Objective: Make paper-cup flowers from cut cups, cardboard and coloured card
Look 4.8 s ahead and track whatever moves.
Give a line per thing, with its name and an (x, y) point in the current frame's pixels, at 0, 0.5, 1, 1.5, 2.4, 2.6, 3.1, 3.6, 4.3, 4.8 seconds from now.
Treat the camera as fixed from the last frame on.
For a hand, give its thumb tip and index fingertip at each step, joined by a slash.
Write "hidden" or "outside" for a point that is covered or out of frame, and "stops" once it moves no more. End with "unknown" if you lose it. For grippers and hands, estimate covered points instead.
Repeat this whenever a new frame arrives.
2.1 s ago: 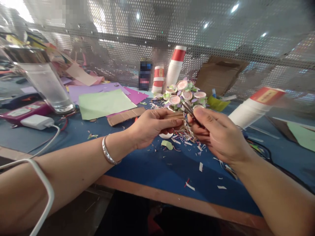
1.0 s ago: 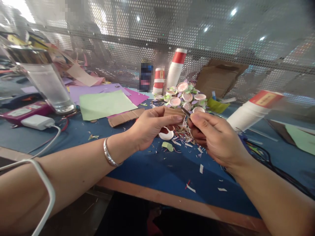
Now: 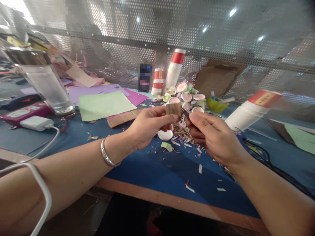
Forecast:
small brown cardboard disc: (173, 111) (177, 117) (176, 121) (176, 123) (178, 119) (176, 116) (164, 109) (173, 117) stops
red-handled thread snips: (187, 115) (187, 117) (186, 119) (184, 121) (186, 118) (186, 119) (186, 115) (184, 119) stops
left hand: (181, 117)/(180, 117) (187, 123)/(184, 126) (188, 127)/(184, 128) (187, 124)/(182, 129) (184, 119)/(179, 125) (181, 118)/(178, 122) (172, 109)/(170, 113) (180, 118)/(179, 123) stops

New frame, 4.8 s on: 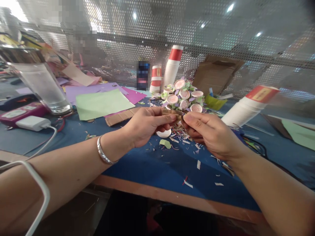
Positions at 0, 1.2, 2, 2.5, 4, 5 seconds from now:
small brown cardboard disc: (171, 115) (174, 122) (178, 125) (171, 114) (170, 123) (172, 119)
red-handled thread snips: (182, 117) (177, 117) (180, 117) (180, 117) (179, 155) (179, 155)
left hand: (177, 116)/(177, 118) (177, 121)/(176, 122) (184, 132)/(184, 133) (174, 114)/(173, 114) (173, 129)/(173, 134) (177, 125)/(182, 126)
right hand: (184, 114)/(193, 130) (177, 115)/(184, 130) (181, 112)/(186, 127) (180, 111)/(183, 125) (173, 132)/(175, 138) (179, 127)/(181, 135)

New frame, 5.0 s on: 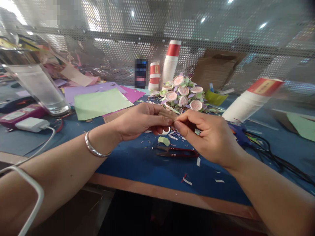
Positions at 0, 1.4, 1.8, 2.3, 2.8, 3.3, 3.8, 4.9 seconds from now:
small brown cardboard disc: (168, 116) (169, 116) (174, 121) (168, 114) (169, 118) (162, 105) (156, 100) (162, 106)
red-handled thread snips: (176, 152) (176, 152) (176, 152) (176, 152) (176, 152) (177, 153) (182, 149) (177, 112)
left hand: (174, 122)/(178, 123) (175, 119)/(175, 124) (184, 125)/(175, 130) (180, 122)/(174, 125) (178, 129)/(170, 128) (162, 109)/(159, 108) (157, 103)/(158, 103) (166, 108)/(163, 105)
right hand: (176, 124)/(178, 132) (175, 122)/(175, 127) (180, 127)/(182, 135) (188, 115)/(197, 126) (175, 118)/(177, 125) (170, 146)/(175, 148) (176, 141)/(180, 144) (181, 107)/(180, 121)

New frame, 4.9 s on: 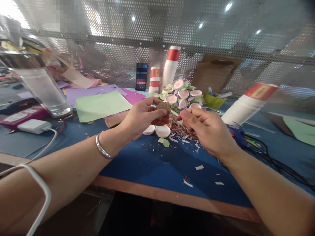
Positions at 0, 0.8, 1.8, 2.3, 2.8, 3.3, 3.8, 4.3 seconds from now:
small brown cardboard disc: (163, 109) (172, 116) (173, 121) (172, 119) (177, 123) (167, 123) (163, 127) (163, 130)
red-handled thread snips: (178, 115) (179, 117) (178, 116) (178, 116) (179, 115) (187, 109) (190, 106) (187, 105)
white paper cup bottom: (162, 131) (162, 131) (162, 131) (162, 131) (162, 131) (162, 131) (162, 131) (166, 122)
left hand: (167, 111)/(164, 108) (177, 120)/(178, 124) (176, 120)/(175, 127) (179, 119)/(177, 127) (188, 125)/(182, 135) (172, 120)/(170, 126) (160, 122)/(162, 125) (167, 137)/(164, 121)
right hand: (182, 111)/(180, 124) (181, 113)/(185, 129) (179, 113)/(185, 130) (179, 112)/(182, 130) (181, 110)/(184, 130) (187, 104)/(188, 121) (188, 107)/(191, 123) (188, 108)/(191, 123)

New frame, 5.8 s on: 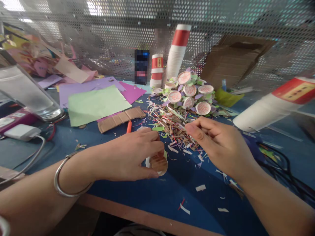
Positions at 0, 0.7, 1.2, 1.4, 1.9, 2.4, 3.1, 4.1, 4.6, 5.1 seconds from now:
small brown cardboard disc: (158, 163) (162, 147) (174, 131) (174, 134) (174, 141) (162, 164) stops
red-handled thread snips: (184, 126) (182, 126) (185, 126) (184, 128) (186, 142) (174, 166) (191, 135) (190, 134) (191, 135) (187, 139)
white paper cup bottom: (157, 164) (156, 160) (156, 160) (156, 160) (151, 159) (143, 163) (127, 172) stops
light green card sheet: (96, 105) (96, 105) (96, 105) (96, 105) (96, 105) (96, 105) (99, 100) (107, 115) stops
lilac card sheet: (84, 88) (84, 88) (84, 88) (84, 88) (84, 88) (84, 88) (84, 88) (87, 90) (87, 83) (162, 121)
left hand: (160, 175)/(156, 163) (158, 143)/(158, 149) (171, 131)/(169, 138) (159, 122)/(159, 122) (147, 166)/(149, 150) unknown
right hand: (185, 126)/(192, 140) (183, 128)/(189, 141) (174, 134)/(177, 136) (173, 137)/(175, 139) (171, 144)/(180, 150) (167, 171)/(174, 172) (178, 136)/(186, 140) (177, 136)/(185, 139) (178, 134)/(185, 138) (181, 141)/(192, 145)

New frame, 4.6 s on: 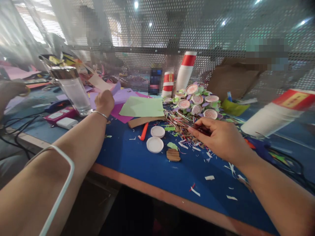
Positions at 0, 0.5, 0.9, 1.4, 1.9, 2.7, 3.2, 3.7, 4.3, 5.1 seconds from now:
red-handled thread snips: (199, 128) (196, 135) (196, 145) (194, 142) (195, 144) (198, 148) (202, 152) (202, 152) (203, 151) (201, 154)
lilac card sheet: (112, 92) (175, 118) (180, 201) (185, 196) (180, 168) (170, 166) (170, 166) (170, 166) (173, 169) (174, 167)
left hand: (113, 93)/(110, 95) (157, 120)/(160, 121) (164, 216)/(171, 215) (194, 234)/(192, 181) (182, 182)/(182, 156) (165, 134)/(166, 135) (166, 133)/(164, 132) (159, 118)/(159, 121) (166, 157)/(165, 148) (164, 173)/(168, 164)
right hand: (188, 129)/(194, 134) (191, 138)/(200, 143) (188, 146)/(195, 148) (185, 143)/(194, 144) (185, 144)/(193, 145) (191, 147)/(198, 147) (255, 157)/(260, 163) (208, 150)/(211, 154) (198, 151)/(201, 151) (201, 192)/(190, 187)

